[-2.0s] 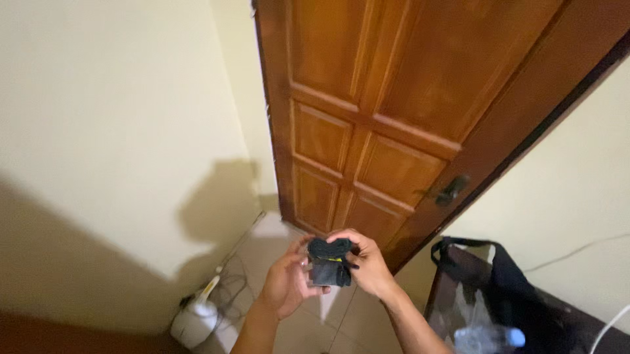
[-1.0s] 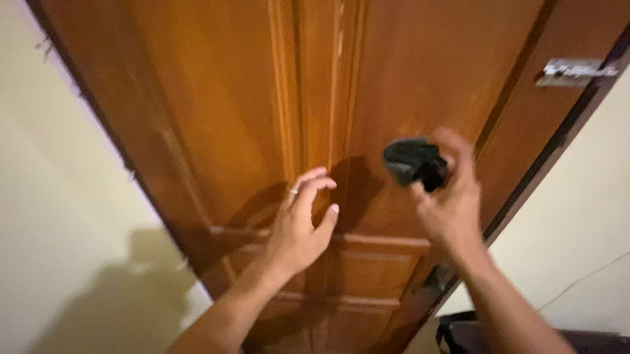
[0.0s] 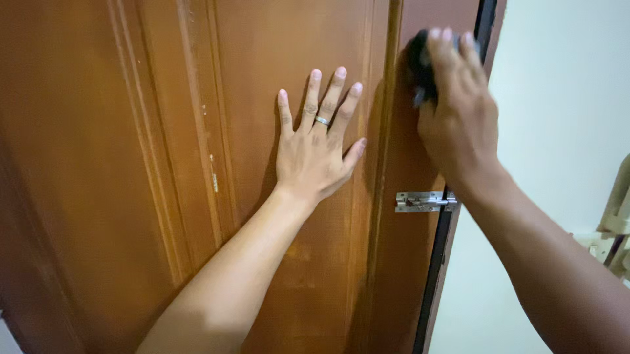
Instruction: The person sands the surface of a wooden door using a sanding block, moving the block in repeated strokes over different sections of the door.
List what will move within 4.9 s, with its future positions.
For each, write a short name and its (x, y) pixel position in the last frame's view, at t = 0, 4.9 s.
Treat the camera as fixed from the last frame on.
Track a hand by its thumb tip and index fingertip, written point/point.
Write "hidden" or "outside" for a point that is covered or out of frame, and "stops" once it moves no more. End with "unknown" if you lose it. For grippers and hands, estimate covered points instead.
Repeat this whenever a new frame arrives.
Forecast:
dark gray sanding block: (433, 64) outside
left hand: (363, 142)/(358, 84) (372, 130)/(360, 72)
right hand: (431, 89)/(435, 36) outside

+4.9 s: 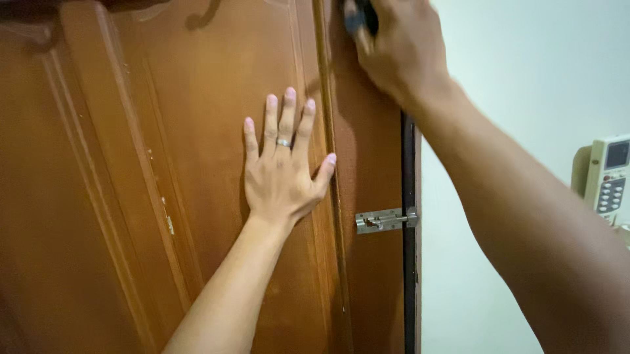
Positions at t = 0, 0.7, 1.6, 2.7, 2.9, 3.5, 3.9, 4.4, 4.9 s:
dark gray sanding block: (360, 14) (369, 57) (370, 66) (369, 110) (365, 63) (349, 64) (349, 79) (364, 47) (357, 3)
right hand: (353, 11)/outside (369, 73)/(364, 26) (373, 86)/(367, 44) (356, 132)/(368, 82) (359, 79)/(368, 29) (346, 85)/(344, 31) (342, 94)/(341, 47) (349, 62)/(356, 27) (360, 22)/outside

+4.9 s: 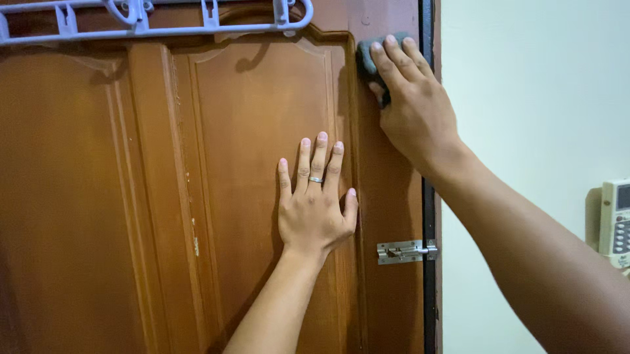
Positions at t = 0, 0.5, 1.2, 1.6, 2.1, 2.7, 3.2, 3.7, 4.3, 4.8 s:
dark gray sanding block: (381, 63) (380, 0) (344, 2) (354, 4) (374, 68) (354, 185) (339, 89) (344, 104) (360, 190) (373, 204)
left hand: (350, 192)/(337, 141) (351, 192)/(338, 140) (350, 193)/(336, 142) (351, 196)/(337, 144) (342, 190)/(315, 145) (334, 257)/(311, 210) (333, 257)/(313, 211) stops
right hand: (383, 78)/(379, 42) (384, 3)/outside (351, 14)/outside (354, 11)/outside (371, 90)/(368, 56) (362, 209)/(339, 181) (353, 102)/(343, 81) (345, 123)/(344, 90) (386, 207)/(350, 181) (390, 233)/(356, 202)

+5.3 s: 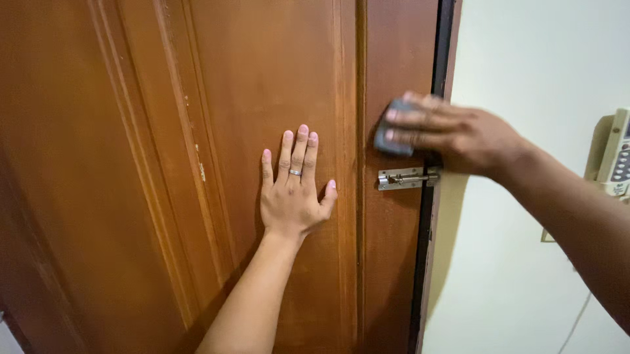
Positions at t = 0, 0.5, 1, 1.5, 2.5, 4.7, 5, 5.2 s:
dark gray sanding block: (398, 129) (405, 132) (408, 116) (397, 112) (395, 144) hidden outside outside
right hand: (428, 141)/(385, 130) (423, 158)/(389, 136) (429, 134)/(396, 122) (418, 124)/(390, 106) (402, 156)/(382, 150) unknown

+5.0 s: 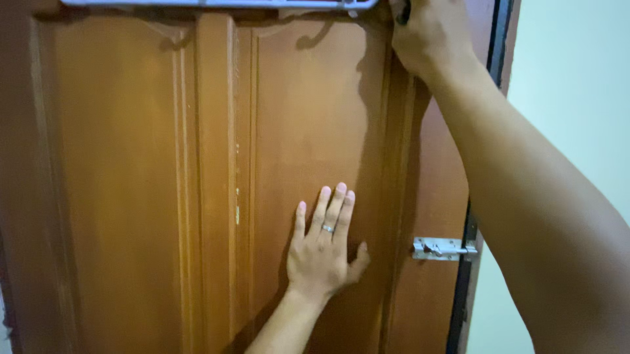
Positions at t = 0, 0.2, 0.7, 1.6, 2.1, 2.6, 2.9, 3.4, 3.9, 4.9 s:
dark gray sanding block: (403, 12) (398, 35) (398, 158) (386, 312) (399, 320) (434, 331) (449, 285) (444, 282) (443, 298) outside
left hand: (362, 246)/(347, 193) (360, 245)/(348, 195) (361, 253)/(350, 201) (353, 248)/(351, 204) stops
right hand: (403, 7)/outside (394, 58)/(397, 20) (385, 187)/(388, 151) (364, 345)/(380, 301) (388, 329)/(389, 303) (412, 333)/(432, 310) (434, 302)/(456, 276) (431, 296)/(452, 270) (434, 310)/(454, 282) outside

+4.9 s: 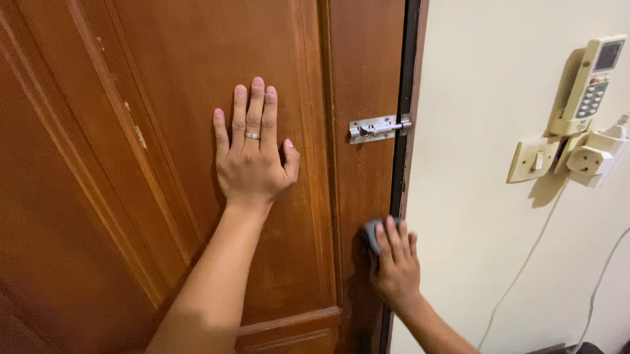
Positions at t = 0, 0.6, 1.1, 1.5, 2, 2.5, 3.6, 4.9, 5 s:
dark gray sanding block: (381, 237) (373, 244) (353, 254) (327, 185) (321, 158) (328, 216) (342, 195) (361, 213) (362, 225)
left hand: (281, 142)/(269, 89) (284, 143)/(271, 89) (281, 144)/(270, 89) (282, 145)/(268, 89) (281, 142)/(267, 86) (281, 143)/(266, 87) (344, 222)/(336, 181) (379, 220)/(373, 198) (378, 231)/(374, 207)
right hand: (376, 249)/(382, 225) (365, 254)/(371, 230) (348, 266)/(347, 238) (310, 204)/(325, 172) (295, 188)/(321, 146) (304, 236)/(321, 203) (340, 228)/(346, 190) (481, 135)/(482, 123) (481, 140)/(485, 129)

